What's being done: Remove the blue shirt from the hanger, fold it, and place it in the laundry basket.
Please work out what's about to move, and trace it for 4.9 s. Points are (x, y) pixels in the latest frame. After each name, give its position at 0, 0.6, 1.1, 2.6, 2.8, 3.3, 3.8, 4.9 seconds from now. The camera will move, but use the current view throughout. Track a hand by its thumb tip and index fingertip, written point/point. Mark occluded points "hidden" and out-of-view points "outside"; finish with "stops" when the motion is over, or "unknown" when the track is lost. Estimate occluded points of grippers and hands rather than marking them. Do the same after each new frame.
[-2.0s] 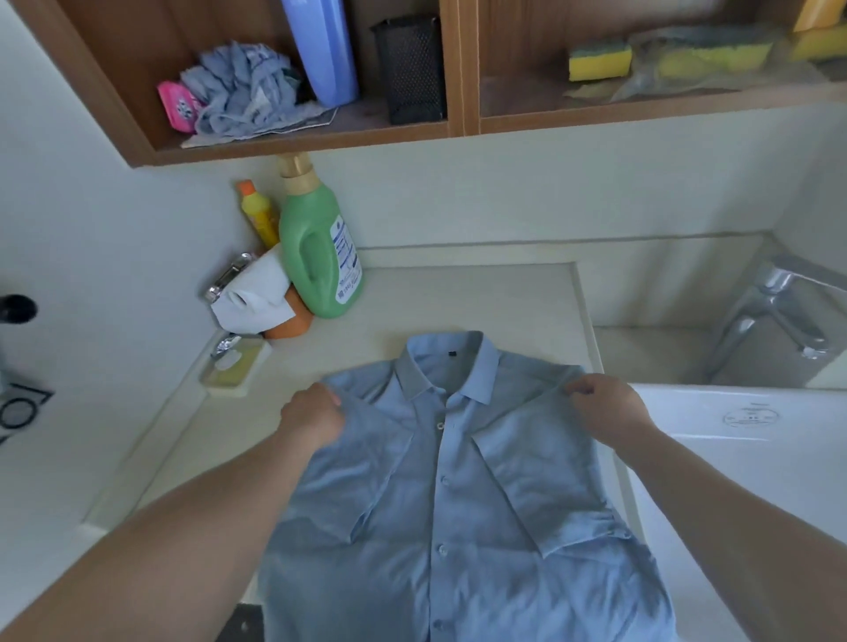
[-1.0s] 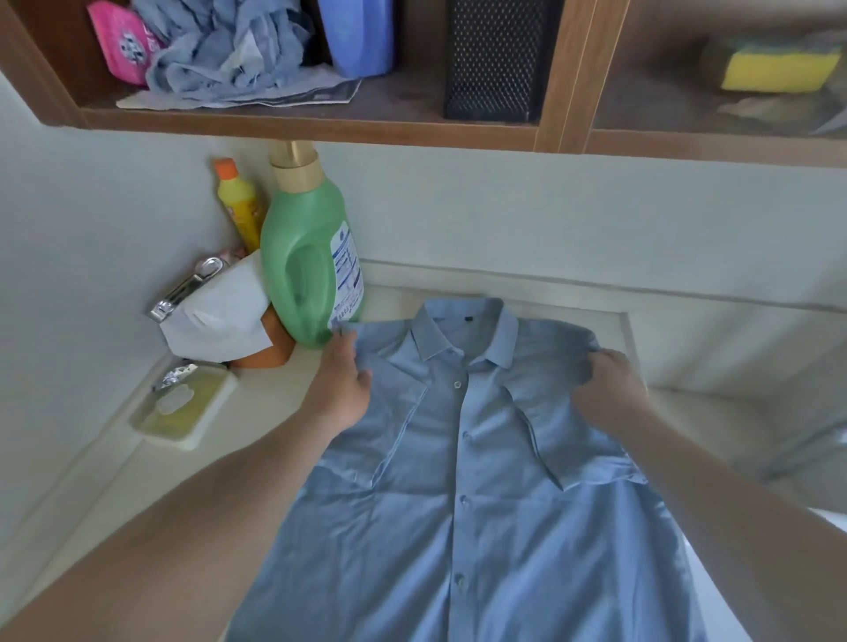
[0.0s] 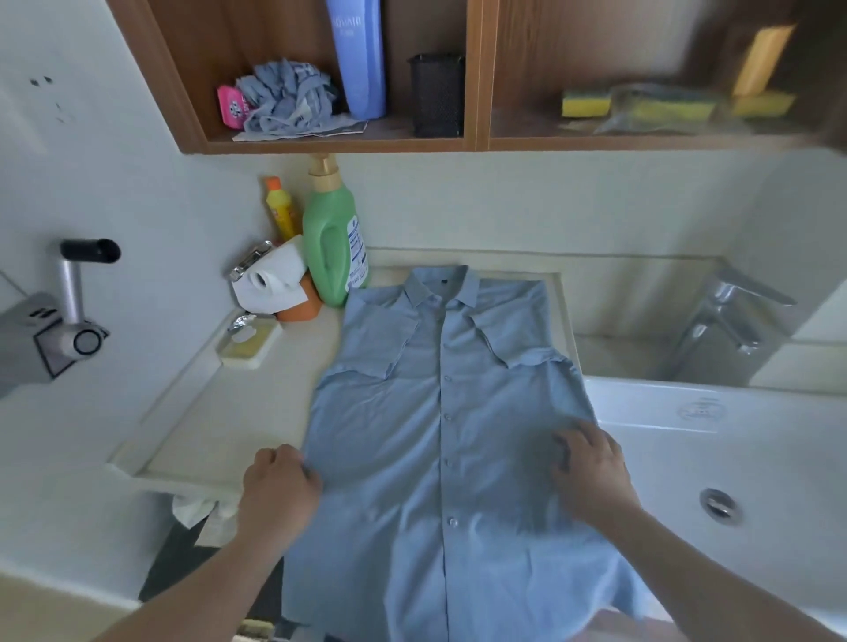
blue button-up shirt: (447, 443) (444, 460) (439, 488) (423, 465) (439, 406) (443, 407) (440, 405) (441, 397)
left hand: (301, 475)/(296, 469) (287, 552)/(279, 549) (238, 624)/(279, 615) (282, 341)/(278, 361) (296, 282)/(294, 307) (322, 347)/(322, 364) (326, 348)/(309, 343) (462, 422)/(456, 384)
right hand: (558, 468)/(559, 437) (623, 591)/(648, 556) outside/(622, 612) (591, 383)/(606, 404) (576, 304)/(567, 315) (550, 342)/(553, 351) (545, 344)/(571, 325) (484, 434)/(501, 409)

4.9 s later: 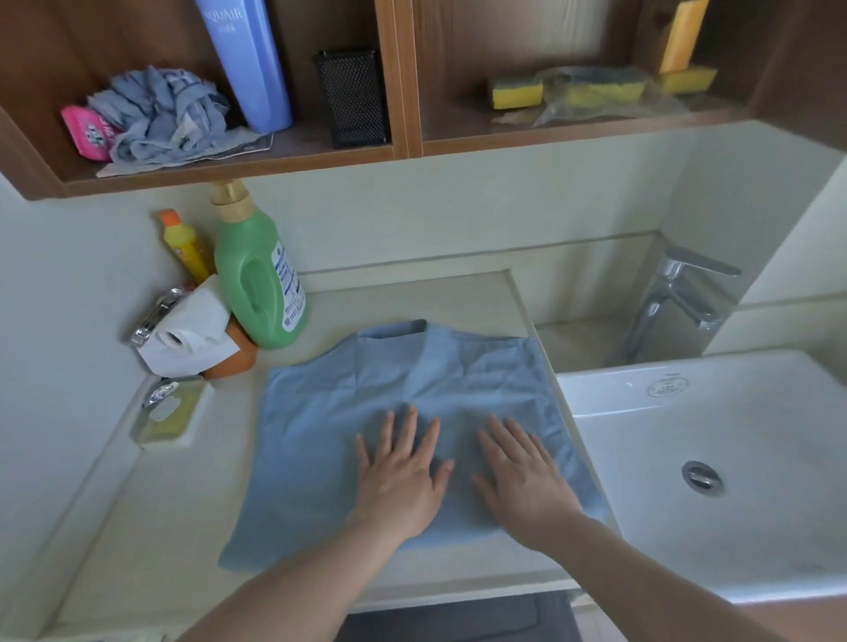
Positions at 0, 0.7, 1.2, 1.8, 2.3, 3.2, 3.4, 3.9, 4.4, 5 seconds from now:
blue button-up shirt: (413, 430) (413, 430) (413, 430) (413, 430) (413, 430) (412, 439) (415, 436) (409, 484) (418, 469) (414, 458)
left hand: (448, 459)/(432, 415) (395, 375)/(362, 356) (364, 373)/(335, 361) (383, 479)/(362, 441) (275, 515)/(252, 474) (284, 559)/(316, 510) (273, 545)/(312, 497) (230, 530)/(250, 538) (265, 453)/(253, 465) (258, 430)/(246, 452)
right hand: (475, 470)/(484, 432) (417, 384)/(430, 351) (466, 354)/(484, 330) (390, 466)/(390, 426) (443, 448)/(457, 408) (550, 517)/(491, 465) (551, 495)/(518, 449) (583, 474)/(581, 482) (537, 393)/(548, 401) (523, 374)/(526, 385)

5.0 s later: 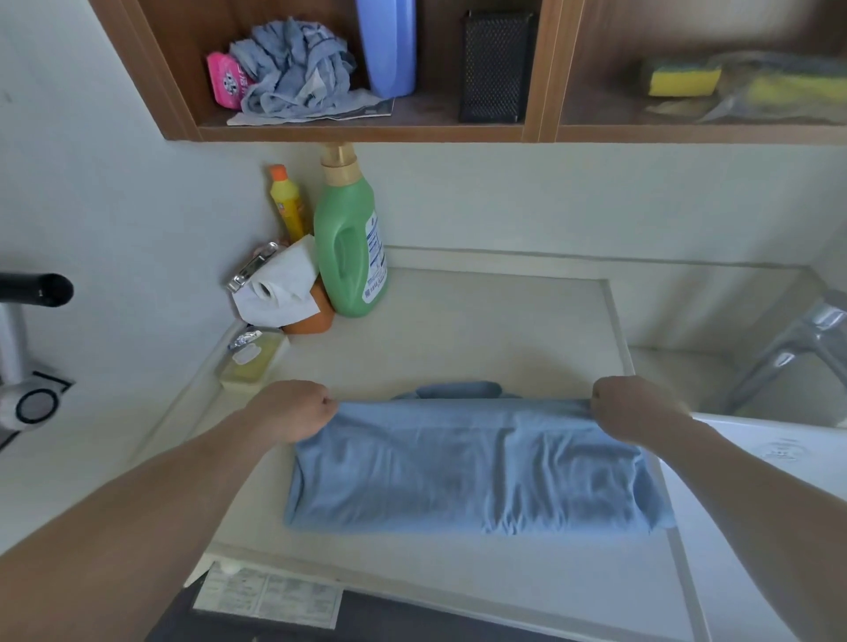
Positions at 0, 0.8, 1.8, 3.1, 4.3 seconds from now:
blue button-up shirt: (470, 461) (465, 459) (465, 459) (507, 455) (515, 458)
left hand: (325, 396)/(312, 415) (456, 463)/(443, 416) (314, 462)/(284, 451) (429, 448)/(411, 452) (507, 509)/(510, 432)
right hand: (608, 402)/(609, 415) (468, 451)/(479, 408) (467, 474)/(468, 434) (449, 465)/(447, 430) (549, 464)/(541, 439)

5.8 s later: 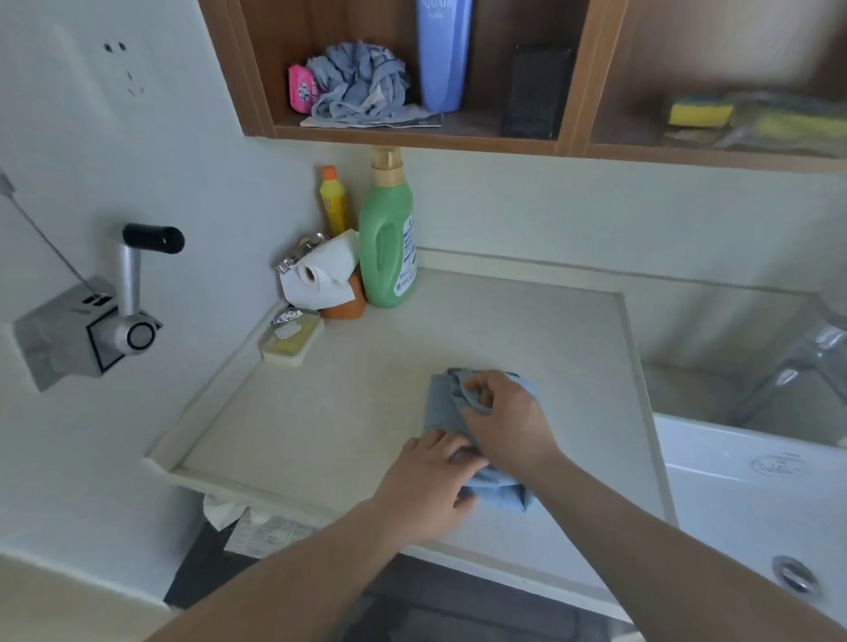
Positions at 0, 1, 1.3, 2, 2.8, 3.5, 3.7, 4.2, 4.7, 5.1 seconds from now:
blue button-up shirt: (479, 434) (480, 434) (476, 439) (480, 434) (483, 430) (483, 430) (483, 430) (479, 431) (484, 447) (524, 564)
left hand: (471, 495)/(477, 463) (465, 427)/(460, 435) (453, 446)/(447, 445) (456, 452)/(440, 460) (431, 493)/(443, 444) (487, 431)/(475, 392) (485, 433)/(473, 393) (474, 423)/(413, 420) (488, 447)/(461, 420) (507, 573)/(498, 523)
right hand: (471, 402)/(468, 387) (526, 486)/(527, 438) (533, 487)/(515, 428) (529, 486)/(504, 430) (461, 446)/(465, 414) (501, 420)/(506, 392) (499, 426)/(512, 390) (496, 427)/(507, 391) (499, 436)/(518, 395) (557, 535)/(525, 529)

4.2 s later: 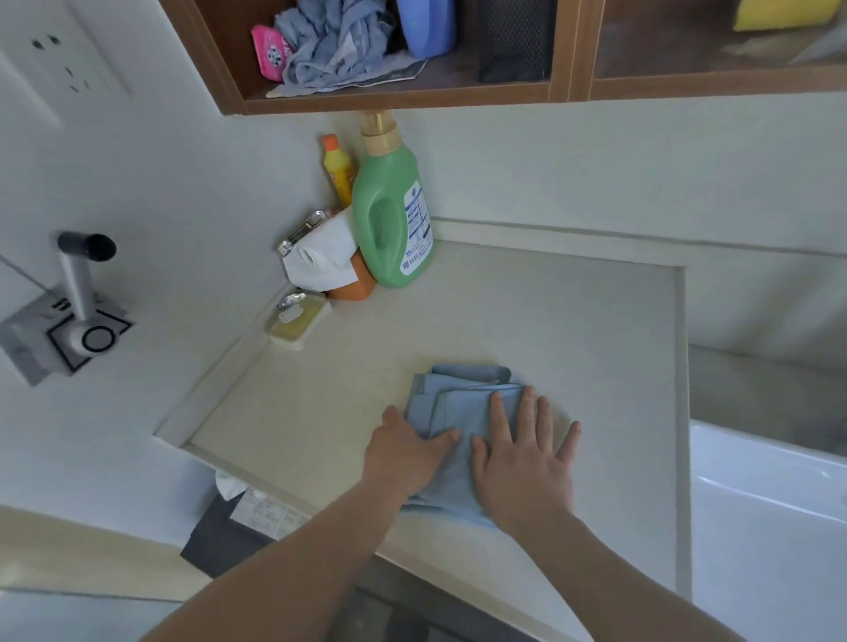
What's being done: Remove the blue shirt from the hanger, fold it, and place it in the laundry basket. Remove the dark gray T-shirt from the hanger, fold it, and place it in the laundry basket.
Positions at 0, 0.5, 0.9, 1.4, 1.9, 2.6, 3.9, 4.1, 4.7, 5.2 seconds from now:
blue button-up shirt: (463, 437) (455, 460) (459, 610) outside outside outside outside outside outside hidden
left hand: (458, 427)/(401, 416) (459, 461)/(437, 426) (440, 616)/(446, 554) outside outside outside outside outside unknown
right hand: (478, 435)/(501, 392) (477, 447)/(512, 399) (501, 587)/(478, 565) outside outside outside outside outside unknown

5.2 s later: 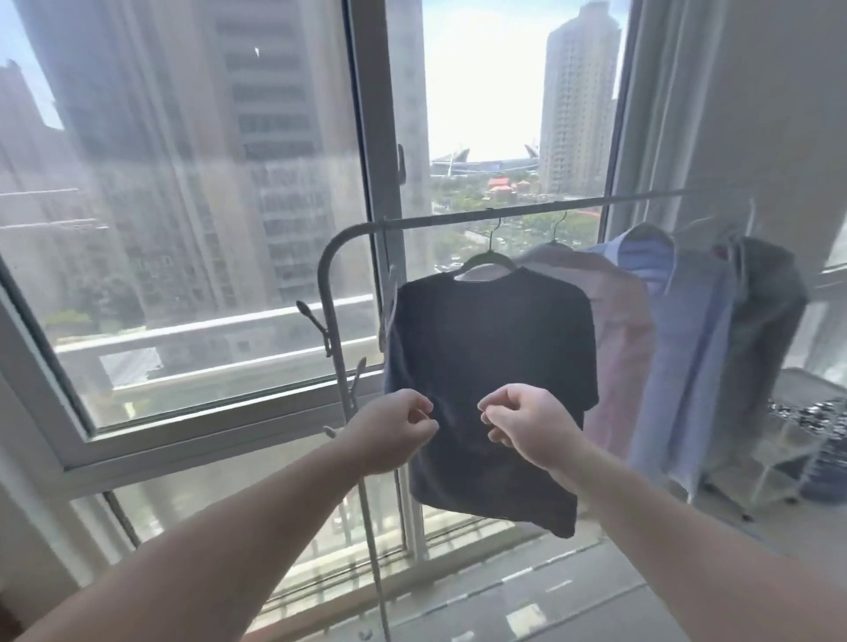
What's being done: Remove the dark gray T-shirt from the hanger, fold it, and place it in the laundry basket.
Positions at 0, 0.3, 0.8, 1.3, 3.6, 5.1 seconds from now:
dark gray T-shirt: (487, 384) (487, 384) (487, 384) (487, 382) (468, 427) (471, 457)
pale hanger with metal hook: (488, 258) (488, 258) (488, 258) (476, 263) (445, 275) (441, 283)
left hand: (435, 420)/(431, 408) (503, 384)/(498, 374) (521, 317)/(521, 311) (538, 284)/(511, 287) (493, 331)/(482, 343) (509, 379)/(507, 379)
right hand: (496, 411)/(483, 413) (564, 357)/(554, 350) (558, 293)/(568, 270) (553, 291)/(543, 293) (475, 306)/(476, 308) (478, 286)/(477, 305)

